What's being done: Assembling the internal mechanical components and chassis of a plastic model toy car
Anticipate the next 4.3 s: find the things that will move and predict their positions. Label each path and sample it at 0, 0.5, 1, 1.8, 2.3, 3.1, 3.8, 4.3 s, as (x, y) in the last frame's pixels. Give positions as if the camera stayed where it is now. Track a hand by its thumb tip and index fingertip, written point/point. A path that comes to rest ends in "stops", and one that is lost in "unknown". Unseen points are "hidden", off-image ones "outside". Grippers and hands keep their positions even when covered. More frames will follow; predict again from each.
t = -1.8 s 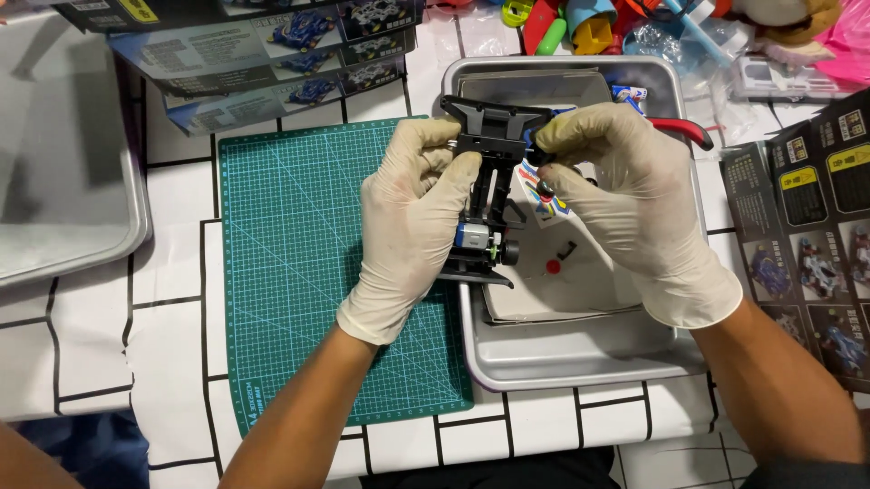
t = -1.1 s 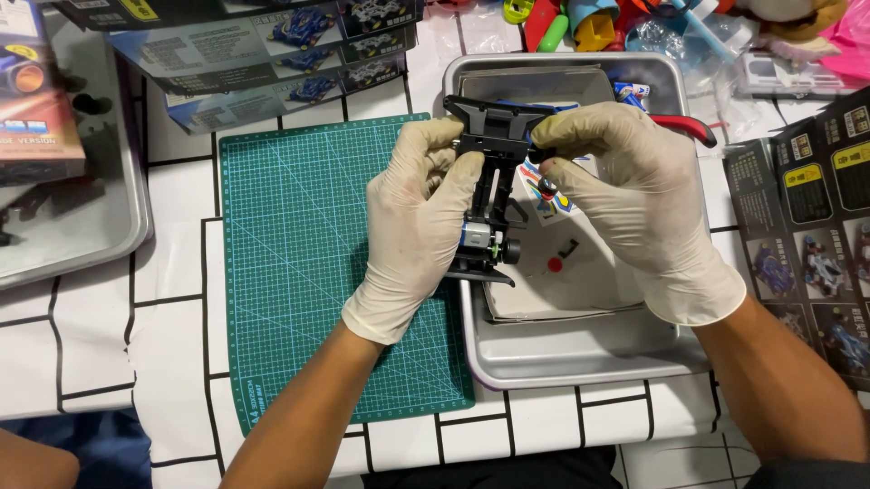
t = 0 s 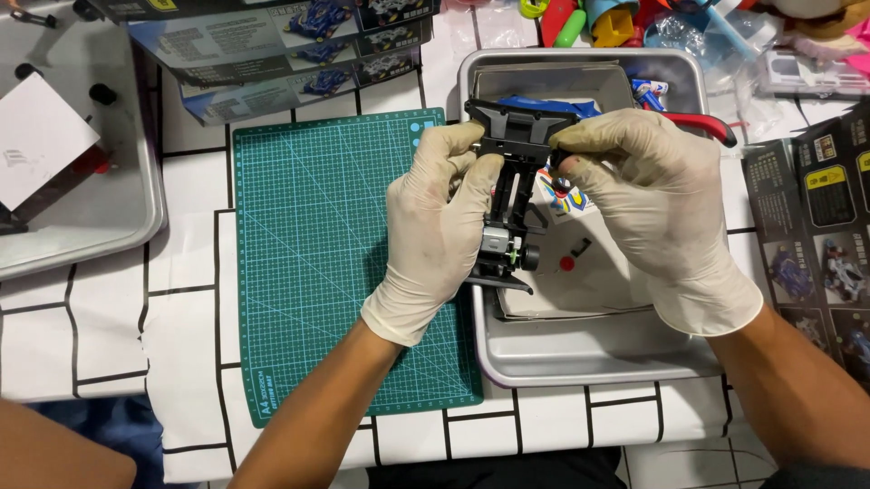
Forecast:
black toy car chassis: (511, 194) (506, 183) (510, 184) (507, 186) (508, 190) (500, 183) (454, 143) (446, 111)
small black wheel: (560, 156) (559, 147) (564, 146) (562, 149) (558, 153) (548, 139) (457, 76) (424, 36)
left hand: (492, 161)/(481, 140) (493, 152)/(479, 130) (493, 153)/(476, 124) (486, 152)/(478, 127) (488, 156)/(480, 130) (482, 149)/(469, 123) (420, 134)/(405, 76) (401, 108)/(370, 68)
right hand: (557, 164)/(566, 140) (558, 163)/(570, 124) (570, 160)/(585, 127) (560, 158)/(576, 133) (557, 150)/(567, 143) (558, 160)/(582, 117) (639, 167)/(624, 169) (586, 157)/(559, 157)

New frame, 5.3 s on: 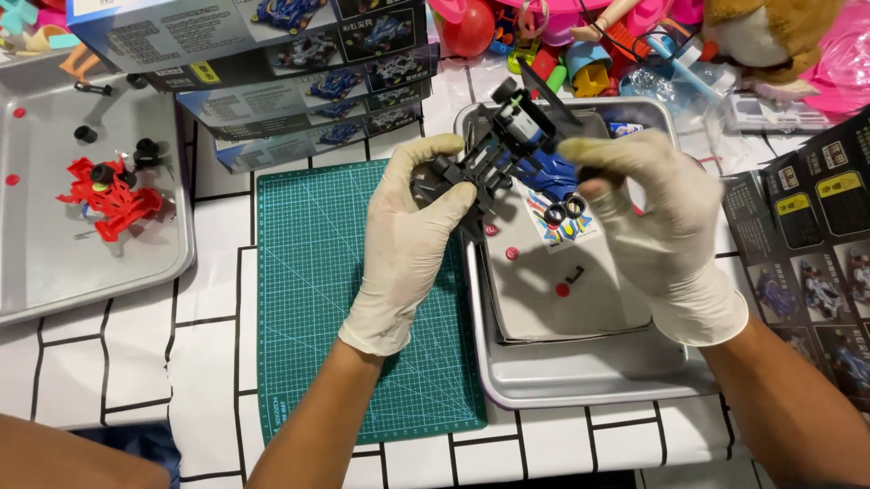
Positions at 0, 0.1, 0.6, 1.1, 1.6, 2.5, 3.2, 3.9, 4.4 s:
black toy car chassis: (492, 152) (491, 144) (508, 148) (508, 148) (501, 147) (510, 150) (483, 168) (483, 169) (460, 155)
small black wheel: (435, 173) (436, 181) (449, 198) (452, 204) (453, 203) (458, 207) hidden hidden hidden
small black wheel: (593, 177) (548, 200) (529, 211) (532, 214) (531, 214) (533, 215) (529, 217) (530, 214) (511, 193)
left hand: (471, 191)/(458, 145) (472, 196)/(456, 164) (487, 202)/(471, 150) (490, 204)/(474, 150) (489, 205)/(469, 155) (496, 207)/(472, 156) (510, 226)/(499, 185) (510, 222)/(494, 185) (497, 202)/(472, 180)
right hand: (578, 186)/(582, 157) (536, 209)/(539, 180) (530, 219)/(531, 197) (531, 224)/(539, 201) (532, 223)/(535, 198) (534, 225)/(533, 202) (531, 218)/(520, 199) (532, 212)/(521, 185) (555, 182)/(551, 164)

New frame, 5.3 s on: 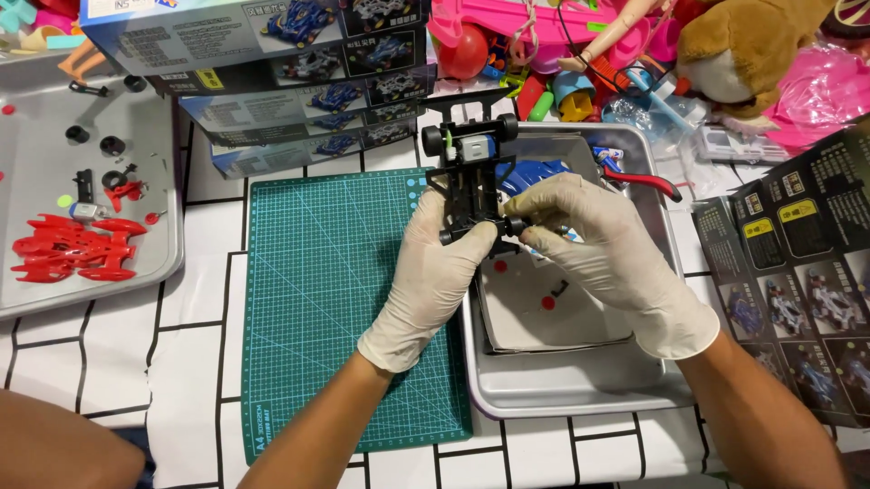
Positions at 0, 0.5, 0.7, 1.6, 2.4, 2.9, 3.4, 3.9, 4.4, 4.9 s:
black rubber tire: hidden hidden hidden hidden hidden (554, 219) (532, 217) hidden hidden hidden
right hand: (516, 233)/(513, 210) (517, 231)/(513, 198) (514, 231)/(514, 192) (505, 244)/(511, 218) (570, 232)/(570, 210) (566, 239)/(571, 218) (525, 233)/(514, 203) (512, 235)/(503, 212) stops

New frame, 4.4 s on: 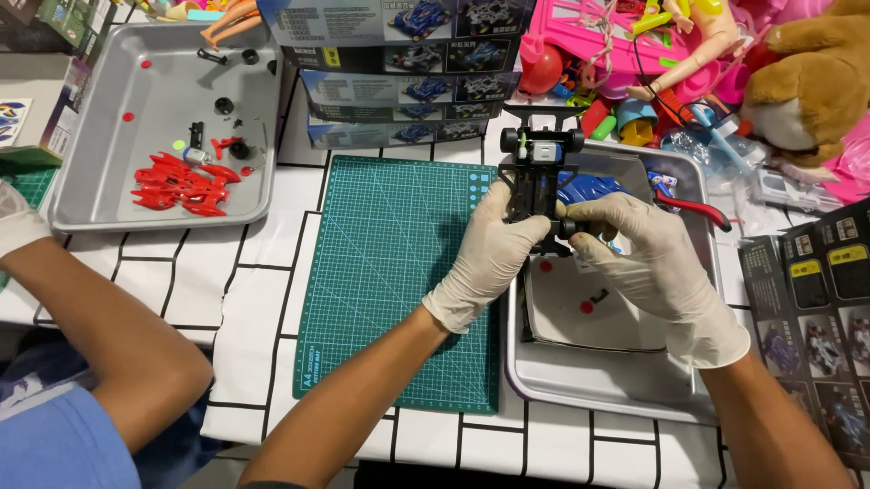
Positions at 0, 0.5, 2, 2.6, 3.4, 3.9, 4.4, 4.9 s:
black toy car chassis: (537, 179) (539, 185) (544, 185) (544, 181) (541, 199) (537, 176) (603, 196) (563, 248)
small black wheel: (565, 228) (568, 230) (570, 233) (576, 227) (583, 223) (591, 173) (570, 187) (549, 202)
black rubber tire: (567, 228) (570, 230) (571, 233) (577, 227) (584, 223) (591, 171) (570, 187) (549, 202)
left hand: (550, 225)/(557, 195) (554, 227)/(562, 198) (551, 224)/(560, 199) (544, 198)/(555, 172) (548, 192)/(555, 180) (546, 193)/(527, 158) (502, 176)/(558, 184) (578, 218)/(582, 203)
right hand: (570, 231)/(561, 215) (573, 233)/(565, 215) (578, 244)/(571, 215) (577, 230)/(569, 194) (590, 234)/(576, 202) (607, 217)/(604, 194) (685, 162)/(664, 158) (644, 198)/(634, 166)

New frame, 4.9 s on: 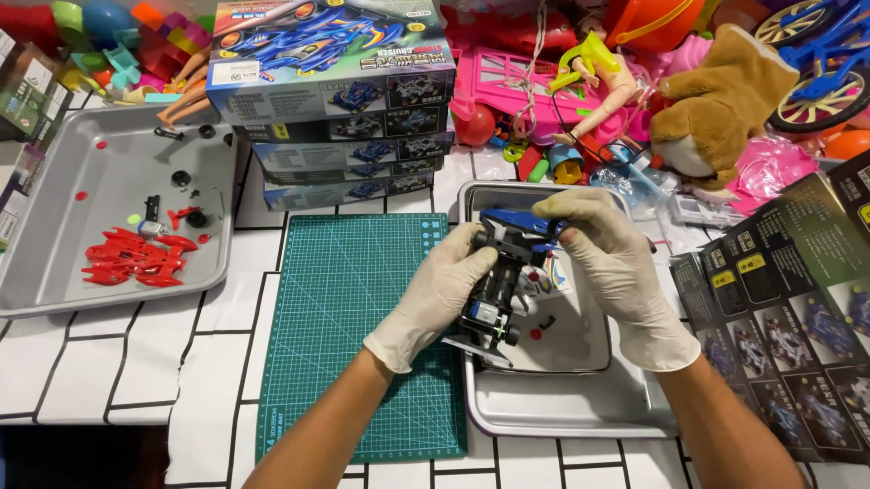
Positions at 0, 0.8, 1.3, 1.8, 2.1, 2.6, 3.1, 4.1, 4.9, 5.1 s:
small black wheel: (556, 227) (530, 241) (521, 250) (521, 251) (519, 252) (519, 256) (517, 253) (519, 258) (524, 253) (532, 251)
small black wheel: (481, 240) (465, 235) (457, 244) (457, 244) (457, 247) (460, 250) (457, 247) (463, 248) (481, 231) (485, 227)
black rubber tire: (481, 240) (465, 235) (457, 244) (457, 244) (457, 247) (460, 250) (457, 247) (463, 248) (481, 231) (485, 227)
black rubber tire: hidden (535, 242) (525, 250) (524, 251) (522, 252) (522, 257) (520, 253) (521, 258) (525, 254) (534, 251)
left hand: (506, 253)/(511, 238) (500, 240)/(500, 227) (506, 245)/(492, 224) (503, 248)/(491, 234) (513, 253)/(500, 241) (516, 257)/(506, 245) (511, 256)/(503, 239) (507, 256)/(499, 243) (466, 233)/(480, 229) (507, 242)/(504, 223)
right hand: (558, 230)/(548, 203) (527, 250)/(537, 224) (517, 259)/(526, 231) (518, 264)/(524, 241) (514, 265)/(521, 242) (517, 266)/(519, 248) (516, 259)/(519, 237) (522, 265)/(527, 249) (519, 261)/(523, 243) (532, 257)/(535, 243)

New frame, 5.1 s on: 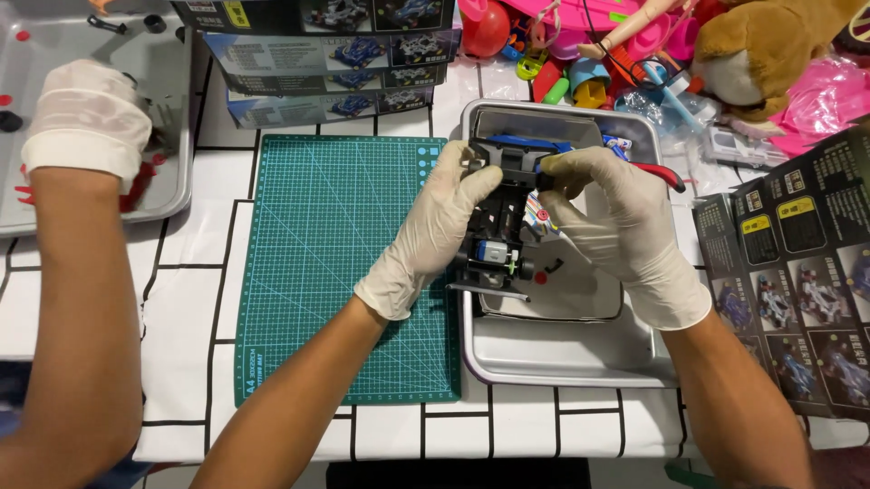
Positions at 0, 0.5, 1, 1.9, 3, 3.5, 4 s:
black toy car chassis: (502, 217) (529, 179) (522, 167) (477, 147) (461, 130) (473, 133) (474, 136)
small black wheel: (544, 179) (579, 148) (565, 133) (513, 99) (494, 79) (512, 89) (510, 93)
small black wheel: (490, 147) (505, 133) (492, 122) (443, 98) (423, 86) (444, 84) (445, 84)
black rubber tire: (490, 147) (505, 133) (492, 122) (443, 98) (423, 86) (444, 84) (445, 84)
black rubber tire: (545, 179) (580, 148) (565, 133) (514, 99) (496, 79) (514, 89) (511, 93)
left hand: (515, 167)/(512, 145) (534, 213)/(535, 181) (535, 198)/(528, 162) (487, 168)/(479, 134) (472, 164)/(462, 113) (467, 169)/(456, 108) (474, 172)/(457, 111)
right hand: (541, 188)/(548, 169) (577, 155)/(598, 130) (573, 153)/(573, 125) (551, 170)/(551, 163) (528, 234)/(520, 220) (522, 224)/(512, 189) (572, 166)/(562, 147)

